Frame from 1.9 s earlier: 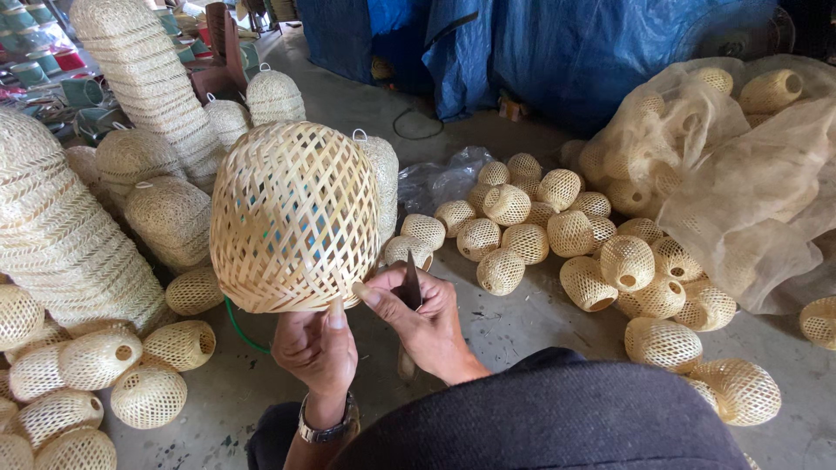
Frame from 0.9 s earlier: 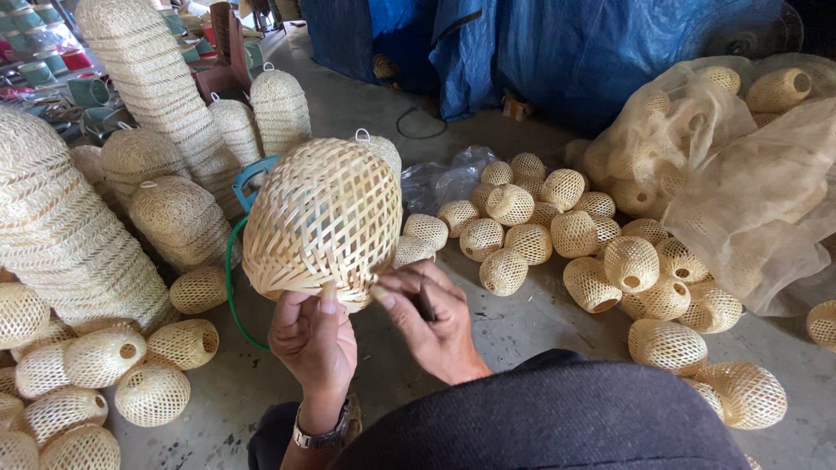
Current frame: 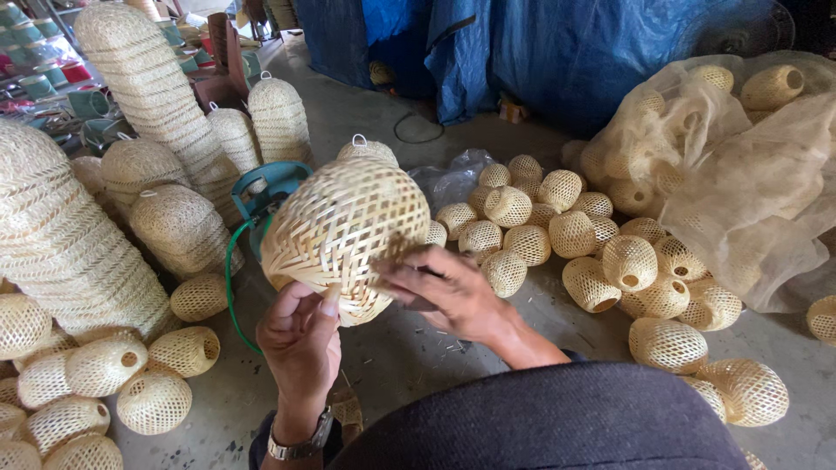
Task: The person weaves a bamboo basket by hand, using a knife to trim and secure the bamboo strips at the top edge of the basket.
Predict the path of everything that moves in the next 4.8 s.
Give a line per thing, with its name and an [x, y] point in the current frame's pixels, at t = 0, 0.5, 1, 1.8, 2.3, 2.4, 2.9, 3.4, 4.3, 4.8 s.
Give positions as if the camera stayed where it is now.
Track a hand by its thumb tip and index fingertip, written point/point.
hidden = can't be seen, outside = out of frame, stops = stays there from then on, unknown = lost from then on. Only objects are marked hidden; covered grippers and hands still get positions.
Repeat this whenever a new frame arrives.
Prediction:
woven bamboo basket: [345, 240] [352, 244] [317, 216] [312, 209] [299, 208] [296, 208] [311, 214] [299, 224] [292, 217] [282, 223]
wooden-handled knife: [425, 300] [425, 305] [432, 324] [420, 322] [415, 321] [414, 322] [406, 326] [399, 333] [404, 329] [399, 325]
left hand: [332, 301]/[325, 287] [337, 301]/[336, 292] [353, 305]/[340, 294] [356, 301]/[339, 283] [347, 300]/[332, 287] [345, 300]/[332, 287] [339, 302]/[326, 288] [340, 307]/[330, 294] [345, 305]/[331, 288] [343, 300]/[332, 287]
right hand: [387, 298]/[380, 278] [401, 319]/[374, 293] [396, 306]/[393, 304] [390, 298]/[378, 292] [383, 295]/[373, 289] [381, 293]/[373, 287] [361, 308]/[363, 287] [364, 302]/[367, 287] [384, 291]/[376, 291] [376, 286]/[369, 287]

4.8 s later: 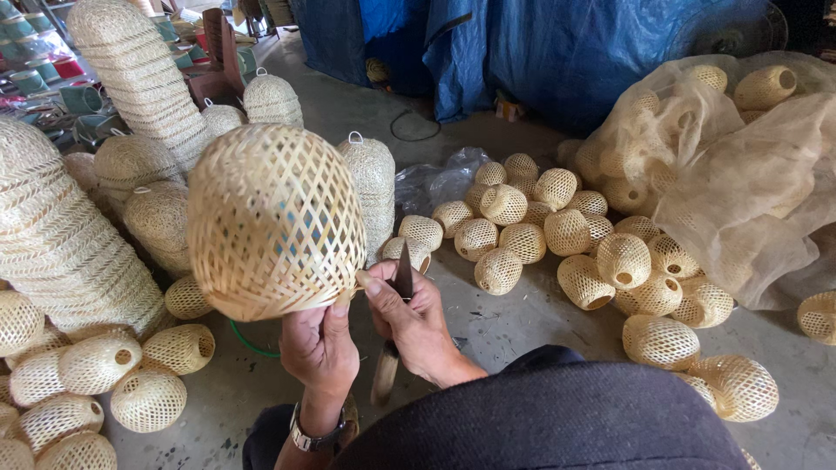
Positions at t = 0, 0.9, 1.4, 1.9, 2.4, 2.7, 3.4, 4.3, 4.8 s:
woven bamboo basket: [277, 222] [296, 227] [300, 231] [323, 233] [363, 255] [364, 257] [359, 262] [373, 260] [372, 255]
wooden-handled knife: [395, 324] [391, 336] [395, 329] [407, 328] [459, 279] [458, 280] [451, 285] [456, 299] [454, 304]
left hand: [338, 299]/[327, 286] [317, 300]/[309, 289] [319, 300]/[311, 291] [336, 305]/[311, 280] [345, 317]/[331, 286] [352, 323]/[337, 288] [360, 319]/[345, 284] [366, 318]/[354, 288] [362, 317]/[345, 281]
right hand: [372, 284]/[364, 285] [341, 340]/[349, 287] [341, 336]/[343, 285] [373, 325]/[361, 292] [412, 293]/[440, 204] [416, 291]/[442, 207] [420, 293]/[428, 261] [413, 304]/[409, 284] [403, 307]/[406, 286]

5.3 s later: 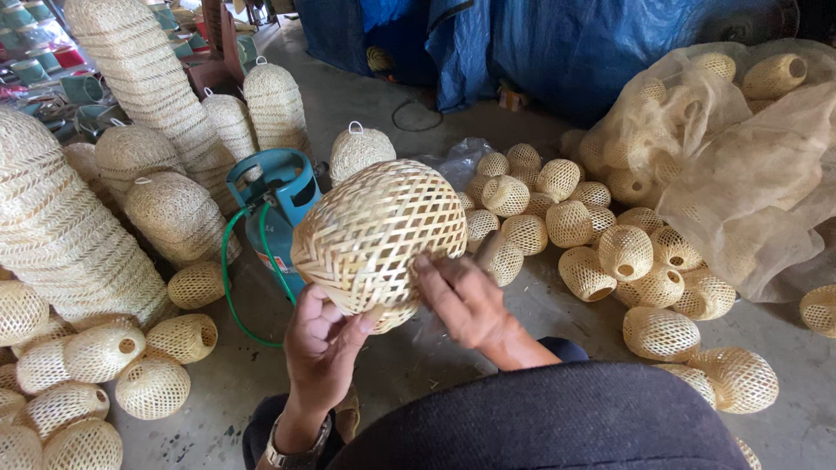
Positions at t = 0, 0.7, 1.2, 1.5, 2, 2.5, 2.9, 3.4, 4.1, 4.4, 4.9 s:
woven bamboo basket: [379, 243] [367, 239] [364, 238] [362, 238] [363, 241] [372, 250] [375, 250] [376, 249] [378, 246] [377, 250] [370, 253]
wooden-handled knife: [460, 287] [445, 310] [442, 308] [447, 298] [441, 293] [467, 286] [464, 285] [466, 285] stops
left hand: [365, 314]/[347, 278] [353, 303]/[339, 271] [354, 303]/[340, 271] [355, 307]/[342, 271] [336, 302]/[337, 272] [322, 290]/[329, 261] [360, 299]/[340, 261] [371, 293]/[343, 249] [356, 315]/[336, 265] [359, 318]/[344, 269] [363, 312]/[345, 270]
right hand: [411, 280]/[416, 263] [404, 300]/[405, 281] [402, 301]/[402, 282] [402, 300]/[403, 273] [399, 300]/[397, 276] [430, 260]/[455, 210] [431, 259]/[452, 213] [427, 254]/[448, 213] [435, 270]/[457, 207] [433, 275]/[453, 209] [429, 277]/[451, 215]

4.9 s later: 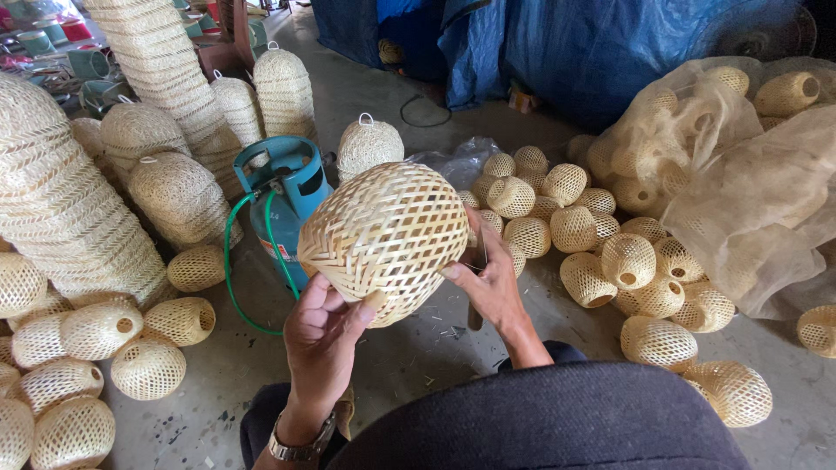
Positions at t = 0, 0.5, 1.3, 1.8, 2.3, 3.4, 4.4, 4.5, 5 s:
wooden-handled knife: [477, 274] [473, 289] [469, 291] [464, 293] [462, 301] [478, 294] [468, 301] stops
right hand: [441, 270]/[465, 209] [428, 298]/[422, 273] [421, 287]/[420, 269] [414, 285]/[416, 268] [415, 288]/[415, 276] [427, 302]/[418, 272] [424, 304]/[416, 269] stops

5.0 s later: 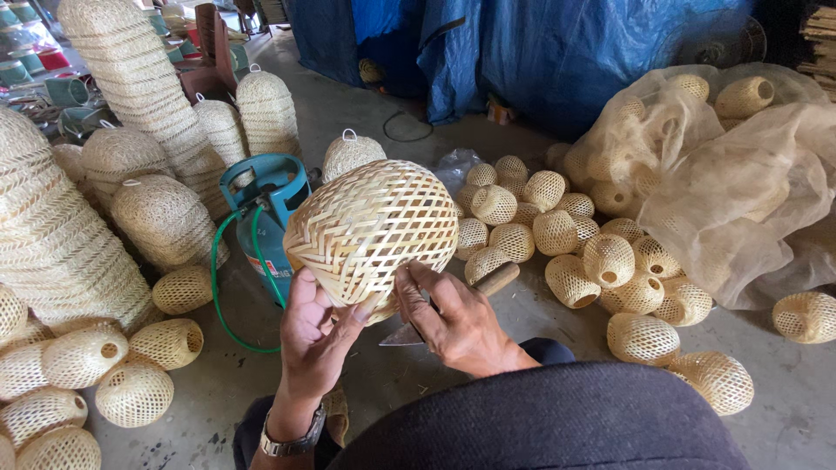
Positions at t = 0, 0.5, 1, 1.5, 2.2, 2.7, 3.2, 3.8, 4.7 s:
woven bamboo basket: [372, 239] [375, 238] [380, 238] [384, 239] [383, 237] [389, 238] [388, 235] [382, 241] [394, 242]
wooden-handled knife: [449, 305] [453, 304] [457, 305] [458, 305] [458, 304] [462, 305] [452, 309] [446, 297] [472, 301]
left hand: [369, 304]/[342, 253] [367, 303]/[347, 253] [368, 301]/[352, 251] [374, 300]/[356, 253] [374, 300]/[357, 247] [376, 296]/[361, 246] [368, 297]/[353, 250] [365, 288]/[356, 257] [363, 283]/[353, 254]
right hand: [403, 305]/[399, 274] [409, 300]/[405, 270] [409, 299]/[408, 271] [414, 302]/[412, 270] [414, 304]/[411, 271] [420, 301]/[411, 271] [405, 313]/[408, 279] [401, 309]/[407, 277] [448, 274]/[455, 239]

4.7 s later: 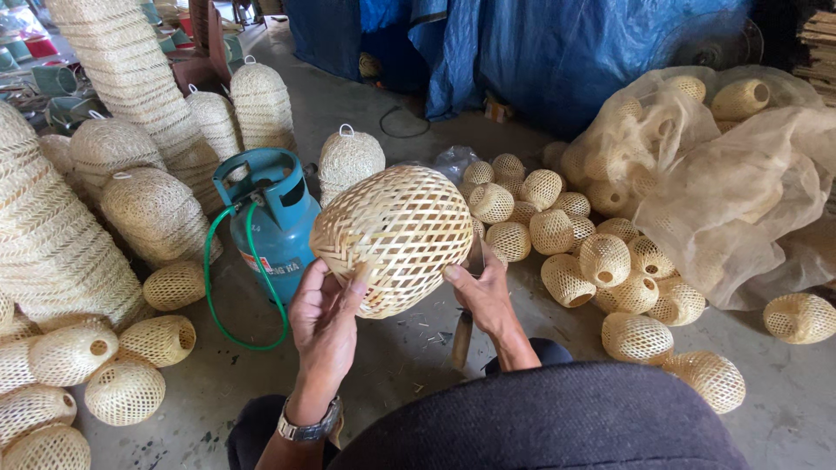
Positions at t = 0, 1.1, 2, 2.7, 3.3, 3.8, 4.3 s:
woven bamboo basket: [392, 240] [380, 243] [397, 246] [390, 243] [365, 233] [374, 241] [378, 244]
wooden-handled knife: [469, 300] [438, 310] [480, 294] [473, 284] [468, 294] [456, 291] [467, 282]
left hand: [361, 282]/[350, 253] [353, 282]/[350, 258] [358, 299]/[357, 267] [375, 312]/[367, 277] [372, 306]/[360, 277] [365, 306]/[358, 281] [359, 309]/[355, 288]
right hand: [445, 272]/[453, 237] [396, 320]/[397, 285] [462, 274]/[473, 226] [462, 262]/[458, 214] [430, 283]/[433, 262] [413, 284]/[416, 264] [416, 289]/[420, 272]

